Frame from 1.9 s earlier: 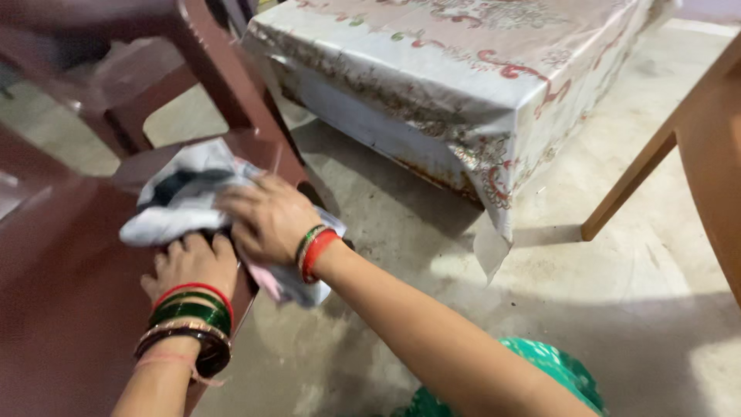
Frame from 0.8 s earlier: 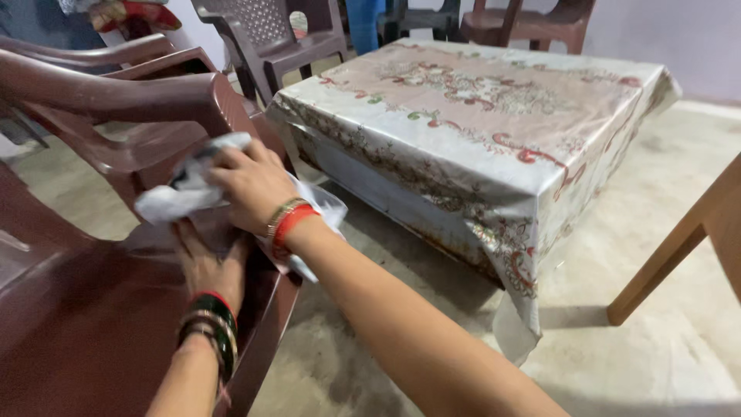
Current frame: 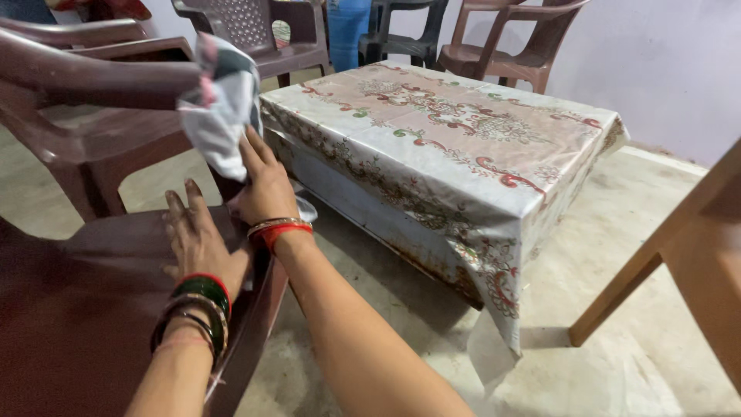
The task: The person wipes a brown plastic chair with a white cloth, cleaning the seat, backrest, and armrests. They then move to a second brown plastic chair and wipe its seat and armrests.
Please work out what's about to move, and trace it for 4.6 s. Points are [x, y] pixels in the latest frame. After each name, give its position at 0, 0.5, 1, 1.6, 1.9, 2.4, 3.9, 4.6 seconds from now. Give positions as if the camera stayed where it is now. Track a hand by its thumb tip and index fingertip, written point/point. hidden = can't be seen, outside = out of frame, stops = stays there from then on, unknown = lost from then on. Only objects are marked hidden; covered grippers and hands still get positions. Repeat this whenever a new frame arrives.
white cloth with dark stripe and pink patches: [226, 122] [130, 315] [100, 258] [73, 322] [62, 375] outside outside outside
left hand: [255, 245]/[184, 179] [136, 328]/[115, 330] [94, 397]/outside [149, 398]/outside outside/[21, 386] outside outside outside
right hand: [238, 196]/[236, 133] [142, 380]/[132, 349] [93, 297]/[85, 273] [105, 344]/[57, 345] [80, 416]/[44, 401] outside outside outside

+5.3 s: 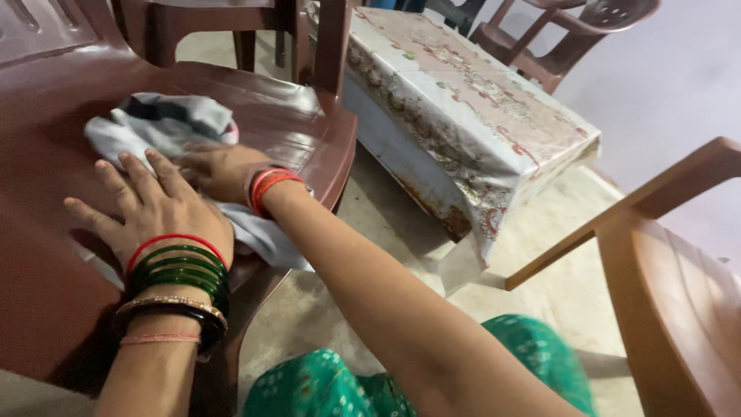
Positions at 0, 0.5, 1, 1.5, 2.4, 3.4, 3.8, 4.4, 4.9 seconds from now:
white cloth with dark stripe and pink patches: [185, 145] [201, 120] [198, 110] [249, 110] [282, 153] [159, 124] [196, 58] [150, 99] [190, 94]
left hand: [199, 201]/[146, 149] [219, 192]/[164, 141] [196, 149]/[141, 106] [204, 143]/[168, 104] [238, 135]/[217, 110] [174, 139]/[134, 104] [169, 138]/[140, 117] [197, 144]/[148, 105] [176, 136]/[134, 97]
right hand: [184, 182]/[167, 159] [193, 153]/[177, 135] [199, 130]/[186, 104] [259, 133]/[240, 111] [293, 172]/[269, 153] [180, 162]/[147, 144] [199, 82]/[185, 68] [175, 138]/[148, 126] [208, 131]/[180, 111]

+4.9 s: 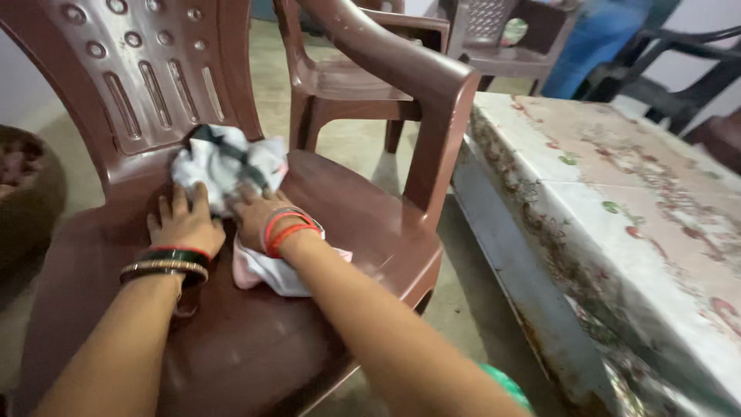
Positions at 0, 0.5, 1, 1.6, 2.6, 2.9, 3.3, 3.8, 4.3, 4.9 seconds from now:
white cloth with dark stripe and pink patches: [241, 185] [200, 183] [212, 76] [169, 75] [187, 114] [171, 68] [196, 66] [191, 72] [191, 73] [189, 80]
left hand: [218, 223]/[196, 182] [198, 196]/[174, 172] [184, 120]/[146, 70] [188, 135]/[144, 93] [172, 134]/[143, 74] [168, 126]/[140, 73] [164, 128]/[140, 76] [164, 126]/[143, 77] [166, 131]/[144, 81] [159, 128]/[130, 80]
right hand: [242, 225]/[230, 200] [194, 238]/[188, 200] [221, 98]/[196, 47] [201, 138]/[177, 99] [196, 159]/[180, 150] [211, 110]/[173, 64] [238, 112]/[212, 70] [235, 122]/[206, 76] [234, 123]/[208, 73] [219, 140]/[195, 81]

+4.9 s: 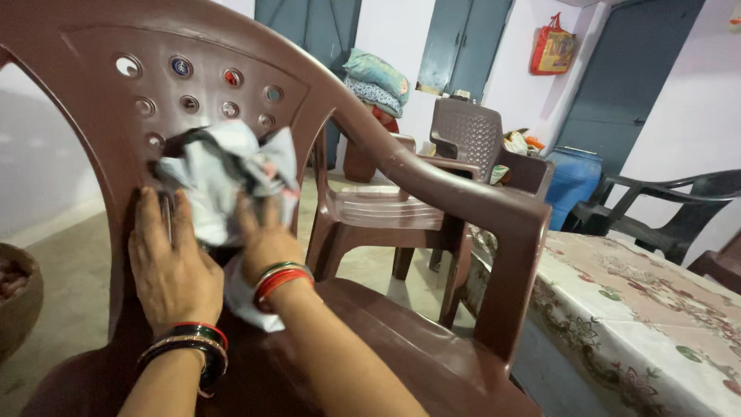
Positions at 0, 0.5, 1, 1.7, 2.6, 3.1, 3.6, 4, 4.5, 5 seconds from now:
white cloth with dark stripe and pink patches: [232, 195] [220, 194] [248, 157] [228, 164] [196, 324] [212, 350] [251, 359] [273, 400] [287, 416] outside
left hand: [195, 245]/[179, 192] [184, 241]/[163, 190] [199, 251]/[184, 188] [193, 267]/[186, 211] [174, 329]/[148, 266] [206, 323]/[182, 272] [233, 338]/[212, 296] [242, 350]/[221, 328] [243, 394]/[226, 378] outside
right hand: [250, 257]/[237, 195] [254, 235]/[232, 188] [259, 214]/[252, 154] [253, 206]/[239, 164] [171, 402]/[145, 359] outside/[178, 377] outside/[215, 392] outside/[246, 412] outside/[284, 393] outside

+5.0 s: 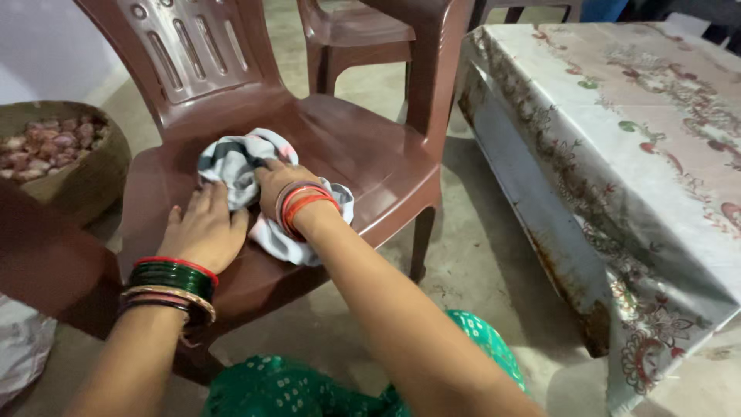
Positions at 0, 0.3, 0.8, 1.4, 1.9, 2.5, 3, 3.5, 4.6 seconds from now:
white cloth with dark stripe and pink patches: [261, 183] [280, 196] [286, 201] [321, 180] [333, 178] [329, 183] [311, 192] [259, 185] [240, 193]
left hand: [243, 212]/[223, 181] [253, 202]/[228, 171] [244, 190]/[215, 168] [302, 219]/[284, 184] [312, 234]/[295, 198] [319, 231]/[292, 185] [289, 235]/[268, 187] [232, 233]/[207, 193] [231, 233]/[204, 190]
right hand: [267, 199]/[261, 180] [303, 203]/[292, 193] [311, 217]/[277, 192] [333, 194]/[314, 169] [337, 189]/[325, 178] [339, 212]/[324, 187] [315, 212]/[298, 189] [262, 207]/[246, 183] [254, 219]/[238, 196]

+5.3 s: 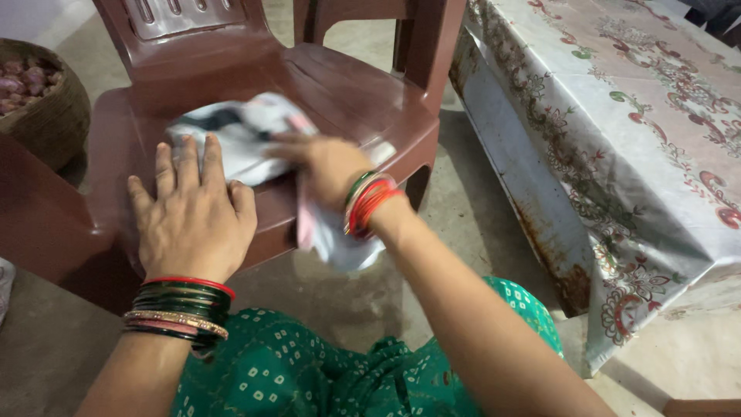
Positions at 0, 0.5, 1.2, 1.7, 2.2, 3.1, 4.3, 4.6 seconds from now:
white cloth with dark stripe and pink patches: [266, 156] [201, 145] [286, 129] [292, 120] [263, 127] [289, 132] [469, 126] [493, 144]
left hand: [235, 185]/[206, 137] [235, 184]/[190, 131] [228, 181]/[191, 136] [224, 182]/[185, 137] [228, 184]/[186, 139] [253, 189]/[216, 151] [431, 200]/[426, 161] [459, 202]/[451, 169]
right hand: [310, 177]/[271, 150] [240, 160]/[209, 138] [304, 146]/[280, 123] [307, 143]/[280, 113] [276, 154]/[247, 126] [314, 147]/[289, 123] [467, 197]/[499, 151] [465, 203]/[501, 172]

